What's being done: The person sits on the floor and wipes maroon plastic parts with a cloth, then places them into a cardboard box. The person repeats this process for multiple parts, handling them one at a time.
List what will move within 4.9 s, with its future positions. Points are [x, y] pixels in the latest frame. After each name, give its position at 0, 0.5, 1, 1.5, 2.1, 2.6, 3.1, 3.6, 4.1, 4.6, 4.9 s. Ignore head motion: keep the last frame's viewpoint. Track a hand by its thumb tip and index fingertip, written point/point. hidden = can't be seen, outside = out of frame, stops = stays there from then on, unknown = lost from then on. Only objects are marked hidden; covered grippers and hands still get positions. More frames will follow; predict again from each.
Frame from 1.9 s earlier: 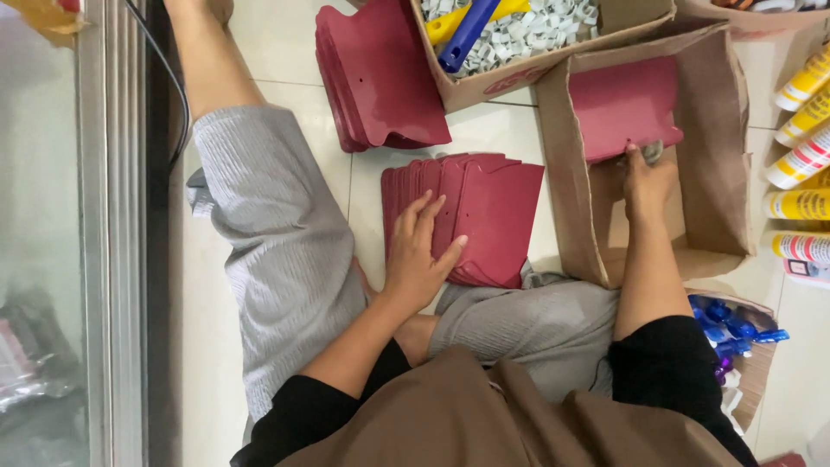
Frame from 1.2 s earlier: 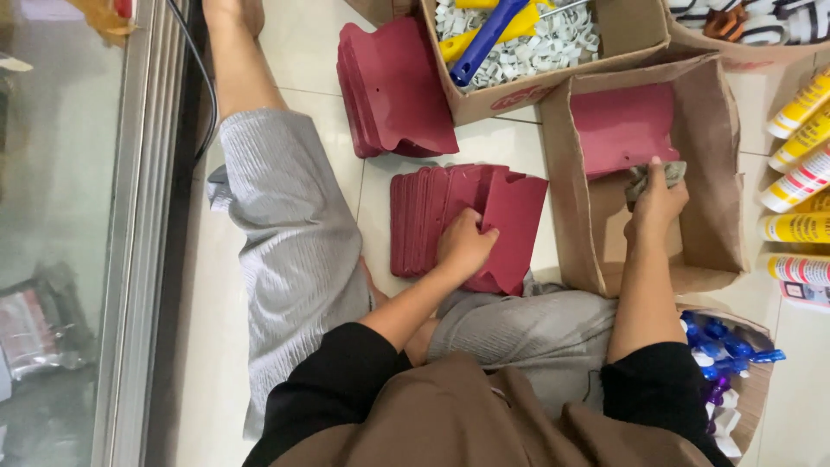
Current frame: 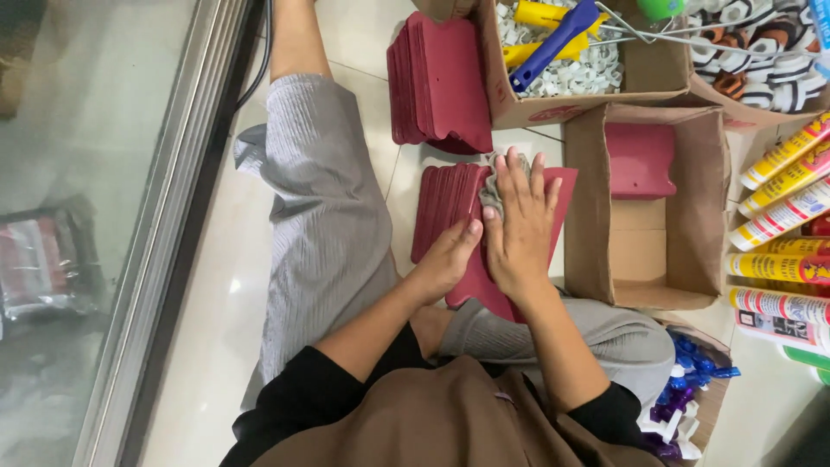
grey wiping cloth: [498, 188] [551, 176] [547, 178] [478, 223] [489, 246] [612, 250] [606, 218] [511, 202] [556, 187] [533, 198] [466, 222]
maroon plastic scraper part: [516, 241] [503, 232] [502, 230] [482, 180] [475, 177] [519, 236] [502, 229] [500, 234] [501, 244] [499, 241] [511, 238]
left hand: [485, 212]/[507, 225] [464, 208]/[494, 213] [468, 202]/[498, 212] [430, 168]/[479, 177] [422, 155]/[472, 165] [463, 187]/[414, 148] [469, 195]/[486, 210] [472, 181]/[518, 206] [470, 200]/[517, 225] [468, 192]/[514, 216] [452, 191]/[507, 211]
right hand: [486, 208]/[497, 159] [537, 191]/[561, 152] [528, 197]/[557, 153] [464, 252]/[470, 210] [484, 266]/[483, 232] [601, 252]/[602, 244] [570, 221]/[579, 196] [489, 226]/[513, 176] [539, 204]/[567, 164] [517, 217]/[536, 176] [443, 256]/[455, 209]

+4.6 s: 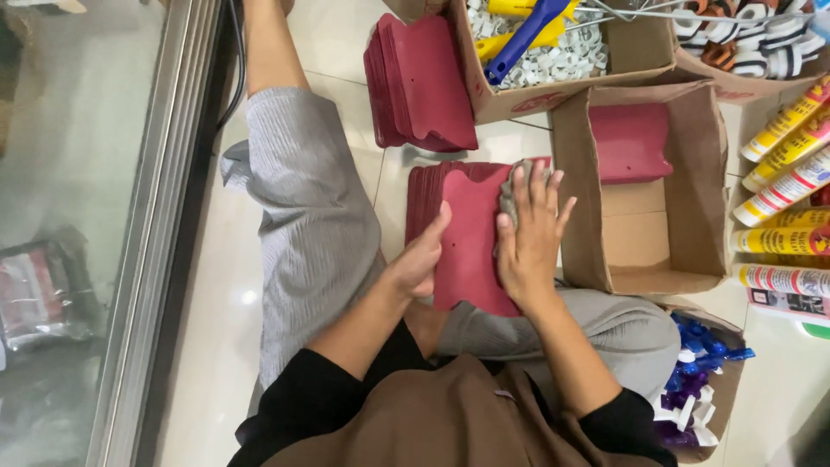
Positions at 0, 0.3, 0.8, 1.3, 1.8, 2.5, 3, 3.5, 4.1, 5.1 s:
grey wiping cloth: [516, 192] [450, 222] [443, 233] [447, 237] [514, 238] [610, 241] [609, 205] [619, 190] [642, 181] [473, 192]
maroon plastic scraper part: [484, 239] [495, 234] [488, 222] [475, 201] [448, 186] [627, 140] [653, 145] [628, 140] stops
maroon plastic scraper part: [495, 213] [495, 213] [495, 213] [495, 213] [495, 213] [495, 213] [495, 213] [495, 213] [518, 223] [501, 214]
left hand: [448, 192]/[498, 212] [432, 192]/[490, 207] [429, 194]/[474, 209] [426, 189]/[474, 206] [387, 163]/[440, 169] [533, 250]/[506, 176] [496, 231]/[467, 207] [496, 226]/[467, 204] [509, 218]/[478, 205] [455, 195]/[482, 195]
right hand: [502, 213]/[518, 170] [430, 257]/[438, 210] [424, 267]/[431, 220] [425, 270]/[435, 228] [510, 258]/[514, 218] [594, 220]/[594, 227] [609, 181]/[616, 196] [607, 183]/[622, 190] [627, 167]/[637, 172] [451, 231]/[464, 179]

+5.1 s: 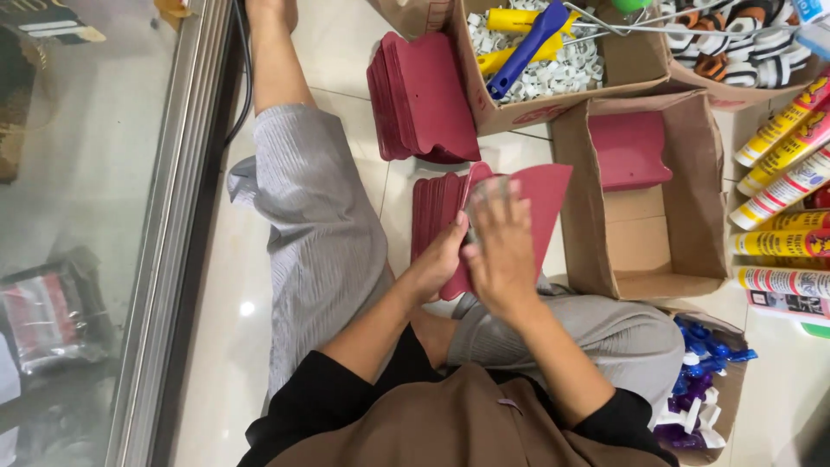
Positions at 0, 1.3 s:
grey wiping cloth: [482, 208] [523, 168]
right hand: [462, 247]/[473, 195] [499, 190]/[533, 144]

